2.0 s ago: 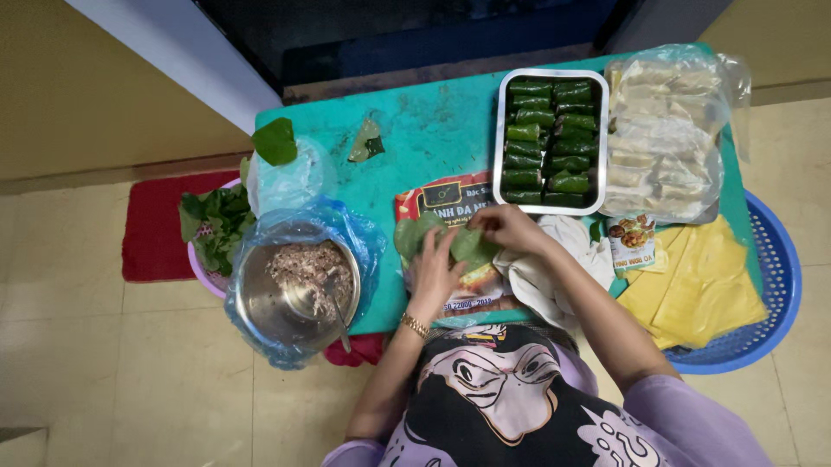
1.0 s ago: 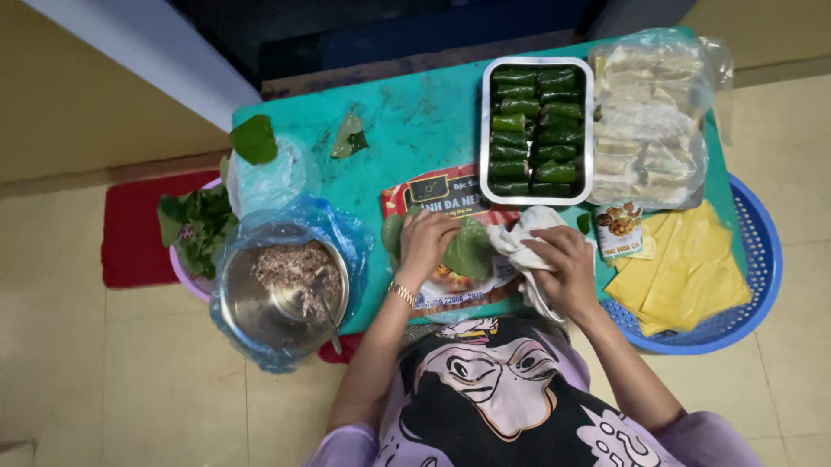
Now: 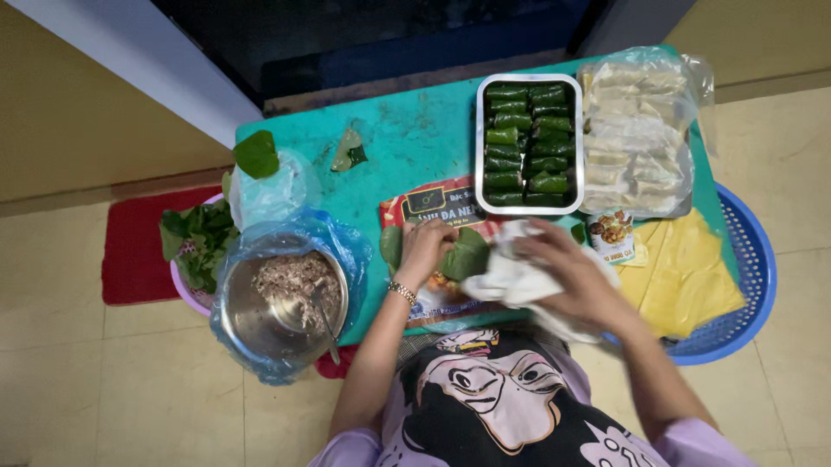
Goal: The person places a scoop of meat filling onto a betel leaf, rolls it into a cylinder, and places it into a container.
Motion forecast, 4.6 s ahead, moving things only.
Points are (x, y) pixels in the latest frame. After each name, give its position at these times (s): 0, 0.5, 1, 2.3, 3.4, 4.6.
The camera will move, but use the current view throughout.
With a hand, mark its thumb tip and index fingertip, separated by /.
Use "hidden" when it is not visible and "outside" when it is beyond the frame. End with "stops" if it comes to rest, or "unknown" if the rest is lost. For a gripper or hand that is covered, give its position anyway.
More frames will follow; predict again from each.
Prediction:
white cloth: (532, 275) (508, 276) (581, 282) (572, 269) stops
large betel leaf: (464, 253) (454, 264) (475, 267) (472, 263) (458, 257) (454, 252)
small betel leaf: (392, 244) (392, 244) (392, 244) (392, 244) (441, 232) (438, 223)
left hand: (453, 247)/(454, 240) (450, 255)/(446, 254) (456, 256)/(452, 257) (457, 267)/(455, 267) (443, 236)/(436, 227) (437, 238)/(424, 229)
right hand: (529, 304)/(520, 249) (511, 309)/(483, 282) (575, 294)/(582, 257) (489, 311)/(487, 265) (462, 235)/(467, 225) (461, 235)/(471, 218)

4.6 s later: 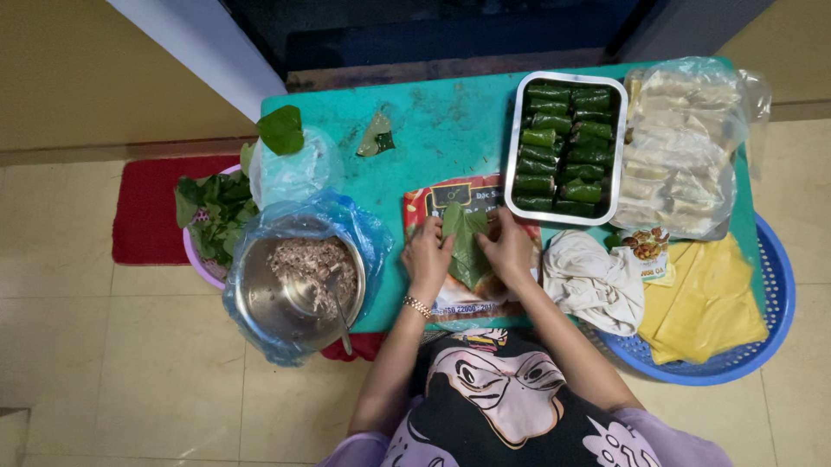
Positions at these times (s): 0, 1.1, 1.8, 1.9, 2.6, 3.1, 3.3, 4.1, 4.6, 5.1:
small betel leaf: (461, 224) (457, 231) (450, 229) (451, 228) (450, 224) (446, 222) stops
left hand: (453, 237)/(440, 226) (441, 243)/(452, 231) (448, 246)/(434, 227) (448, 248)/(433, 223) (450, 252)/(456, 230) (452, 252)/(457, 227) (450, 250)/(454, 225) (455, 248)/(467, 220) stops
right hand: (477, 236)/(490, 220) (472, 222)/(481, 218) (463, 220)/(478, 218) (465, 217)/(472, 211) (480, 238)/(491, 232) (467, 246)/(467, 234) (462, 251)/(461, 234) (487, 276)/(479, 258) (475, 247)/(483, 235) (470, 247)/(467, 236)

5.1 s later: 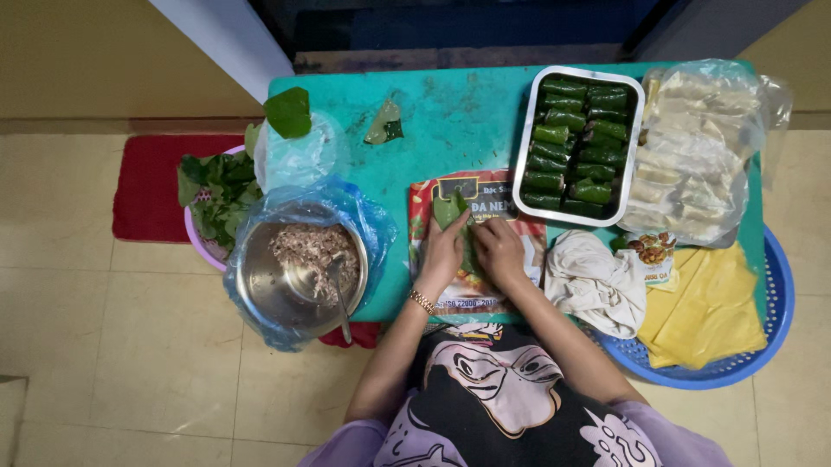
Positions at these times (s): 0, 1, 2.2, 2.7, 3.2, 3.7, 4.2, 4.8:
large betel leaf: (466, 243) (466, 253) (468, 252) (471, 251) (471, 250) (470, 251) (467, 221) (482, 227)
metal spoon: (340, 304) (340, 304) (340, 304) (340, 304) (340, 304) (340, 304) (340, 304) (335, 265)
left hand: (458, 240)/(469, 211) (450, 231)/(437, 211) (459, 245)/(466, 223) (449, 248)/(475, 222) (450, 244)/(471, 225) (461, 245)/(471, 231) (459, 249)/(468, 234) (487, 264)/(490, 231)
right hand: (477, 239)/(475, 228) (486, 251)/(453, 236) (483, 248)/(471, 233) (488, 245)/(478, 230) (487, 243)/(479, 232) (484, 246)/(483, 231) (447, 253)/(434, 237) (348, 263)/(335, 255)

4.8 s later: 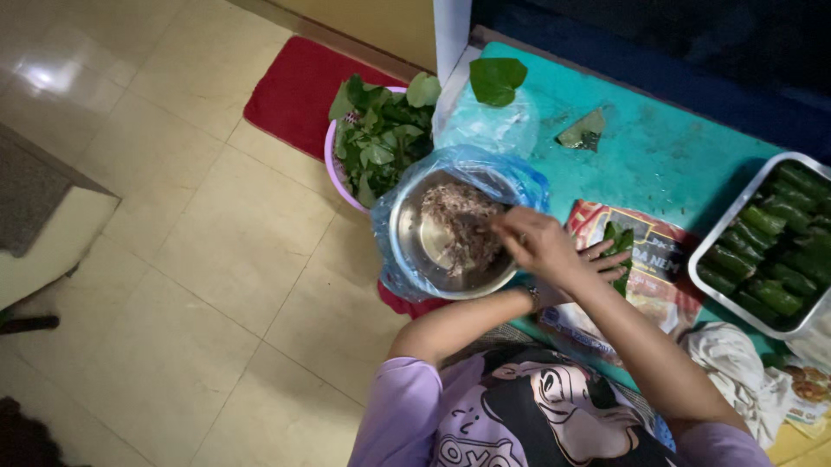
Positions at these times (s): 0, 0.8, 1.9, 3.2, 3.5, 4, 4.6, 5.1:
metal spoon: (491, 233) (477, 247) (467, 258) (483, 258) (485, 243) (513, 214) (506, 241) (496, 244)
left hand: (604, 298)/(626, 269) (611, 282)/(642, 263) (612, 291)/(633, 273) (615, 300)/(636, 272) (614, 299)/(630, 272) (613, 285)/(631, 263) (601, 266)/(622, 244) (613, 299)/(636, 268)
right hand: (499, 236)/(492, 223) (496, 265)/(489, 253) (505, 274)/(479, 266) (500, 267)/(493, 259) (491, 238)/(487, 241) (537, 202)/(526, 208) (525, 245)/(516, 236) (508, 245)/(505, 234)

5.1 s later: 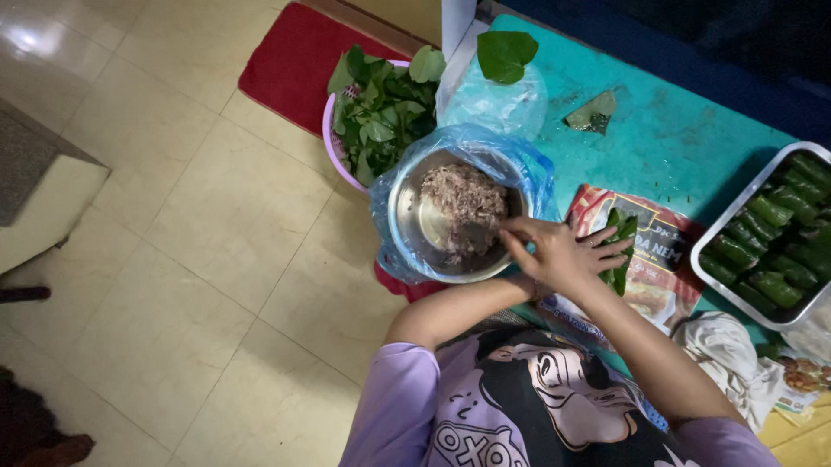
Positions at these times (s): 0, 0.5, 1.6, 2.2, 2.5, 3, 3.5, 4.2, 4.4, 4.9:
large betel leaf: (617, 258) (617, 255) (600, 266) (602, 271) (601, 268) (601, 266) (600, 265) (593, 262) (591, 261) (601, 266)
metal spoon: (493, 233) (480, 243) (685, 233) (659, 252) (681, 245) (704, 237) (500, 232) (500, 246) stops
scoop of meat filling: hidden (463, 245) (644, 215) (631, 240) (629, 231) (629, 231) (629, 231) (609, 229) (610, 225) (616, 227)
left hand: (610, 289)/(633, 258) (602, 292)/(627, 259) (578, 260)/(612, 252) (580, 259)/(614, 252) (583, 258)/(618, 251) (590, 258)/(613, 246) (592, 265)/(614, 250) (578, 229)/(583, 209) (571, 238)/(575, 224) (596, 240)/(602, 197)
right hand: (506, 235)/(503, 224) (495, 256)/(486, 247) (726, 245)/(714, 242) (674, 263)/(670, 250) (706, 264)/(701, 254) (734, 262)/(724, 251) (514, 261)/(499, 236) (620, 252)/(623, 241) (621, 251)/(627, 238) (621, 248)/(640, 204)

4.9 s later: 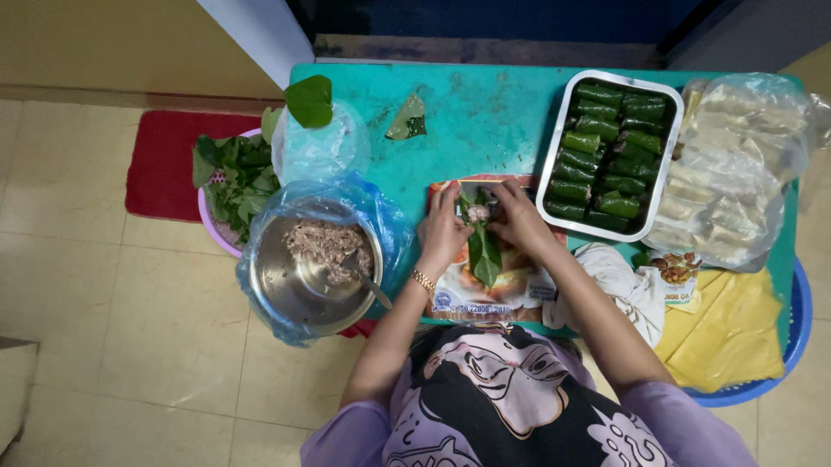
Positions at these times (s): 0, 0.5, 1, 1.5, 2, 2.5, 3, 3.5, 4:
left hand: (472, 228)/(457, 190) (472, 231)/(475, 206) (467, 235)/(473, 227) (468, 242)/(476, 233) (478, 233)/(466, 222) (476, 232)/(476, 217) stops
right hand: (493, 227)/(487, 185) (491, 229)/(489, 204) (491, 231)/(490, 218) (499, 232)/(494, 223) (492, 232)/(495, 216) (491, 231)/(488, 217) (494, 236)/(492, 221) (492, 237)/(492, 228) (515, 236)/(508, 227)

